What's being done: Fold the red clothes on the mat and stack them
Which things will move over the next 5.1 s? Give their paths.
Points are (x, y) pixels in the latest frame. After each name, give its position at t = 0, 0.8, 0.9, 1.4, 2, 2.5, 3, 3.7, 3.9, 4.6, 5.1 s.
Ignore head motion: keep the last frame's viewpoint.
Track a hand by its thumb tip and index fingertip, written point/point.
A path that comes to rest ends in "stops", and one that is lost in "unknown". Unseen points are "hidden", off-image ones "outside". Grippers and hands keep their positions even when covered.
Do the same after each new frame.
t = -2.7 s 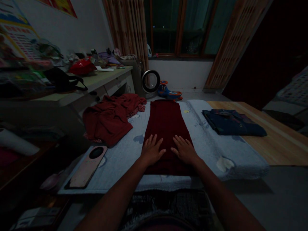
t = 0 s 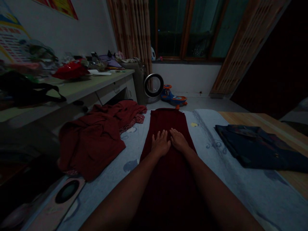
dark red shirt: (169, 154) (169, 154) (169, 154) (169, 154) (169, 154) (169, 154) (169, 154) (169, 154) (169, 154) (169, 154) (167, 146)
left hand: (170, 141)/(167, 132) (167, 125)/(165, 121) (167, 126)/(165, 123) (171, 128)/(165, 123) (176, 134)/(171, 126) (176, 133)/(171, 126) (159, 126)/(158, 121) (161, 115)/(160, 115) (159, 115)/(159, 113) (163, 121)/(163, 117) (158, 115)/(159, 115)
right hand: (171, 137)/(170, 130) (170, 138)/(170, 130) (170, 138)/(170, 130) (176, 133)/(181, 129) (173, 125)/(175, 120) (174, 119)/(176, 116) (165, 129)/(163, 125) (163, 131)/(161, 125) (161, 132)/(160, 125) stops

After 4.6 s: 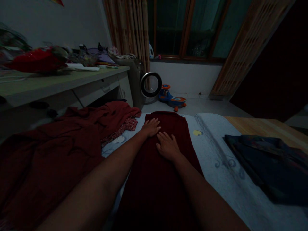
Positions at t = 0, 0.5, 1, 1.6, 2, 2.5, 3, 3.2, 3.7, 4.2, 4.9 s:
left hand: (160, 128)/(161, 123) (155, 120)/(156, 119) (156, 114)/(155, 112) (160, 125)/(160, 120) (152, 120)/(154, 120) (158, 124)/(153, 119) (155, 135)/(155, 129) (156, 132)/(154, 126) (155, 130)/(155, 123) (151, 144)/(151, 135) outside/(153, 203)

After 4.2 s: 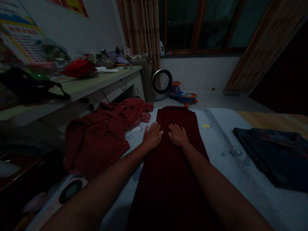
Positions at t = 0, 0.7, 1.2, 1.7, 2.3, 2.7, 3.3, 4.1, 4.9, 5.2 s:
dark red shirt: (175, 155) (175, 155) (175, 155) (175, 155) (176, 151) (176, 151) (177, 154) (177, 159) (178, 142) (180, 140)
left hand: (163, 133)/(162, 125) (162, 197)/(165, 173) (182, 226)/(185, 197) outside/(186, 225) outside outside/(181, 224) outside (199, 189)/(210, 183) (156, 137)/(169, 146) (150, 158)/(161, 148)
right hand: (169, 132)/(168, 126) (169, 132)/(169, 126) (178, 170)/(175, 156) outside/(187, 219) outside outside/(183, 223) outside/(176, 224) outside/(178, 230) (192, 167)/(185, 161) (183, 134)/(181, 132)

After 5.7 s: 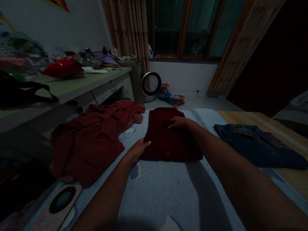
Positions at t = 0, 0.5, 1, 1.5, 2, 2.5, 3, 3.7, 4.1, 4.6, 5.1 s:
left hand: (153, 143)/(155, 138) (152, 137)/(151, 135) (155, 132)/(152, 131) (170, 139)/(171, 130) unknown
right hand: (169, 129)/(169, 127) (190, 133)/(195, 126) (186, 139)/(188, 131) (172, 139)/(170, 130) unknown

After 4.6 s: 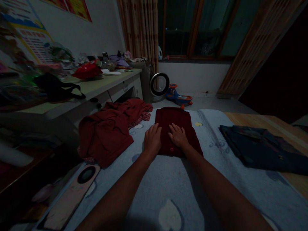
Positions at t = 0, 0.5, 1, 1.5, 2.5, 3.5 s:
left hand: (158, 135)/(162, 127) (171, 132)/(171, 126) (175, 136)/(173, 126) unknown
right hand: (169, 133)/(169, 125) (175, 132)/(174, 122) (178, 134)/(180, 126) (183, 135)/(183, 127) (194, 160)/(189, 144) (201, 150)/(195, 141)

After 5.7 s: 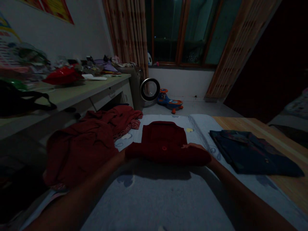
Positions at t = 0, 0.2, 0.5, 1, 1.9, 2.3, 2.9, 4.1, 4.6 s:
dark red shirt: (166, 144) (167, 142) (165, 135) (164, 137) (163, 140) stops
right hand: (188, 150)/(184, 151) (189, 147)/(186, 149) (184, 136)/(181, 138) (183, 137)/(182, 135) (164, 134)/(164, 128) (163, 133)/(166, 127) (167, 133)/(172, 127) (169, 132)/(175, 126) (178, 132)/(184, 133)

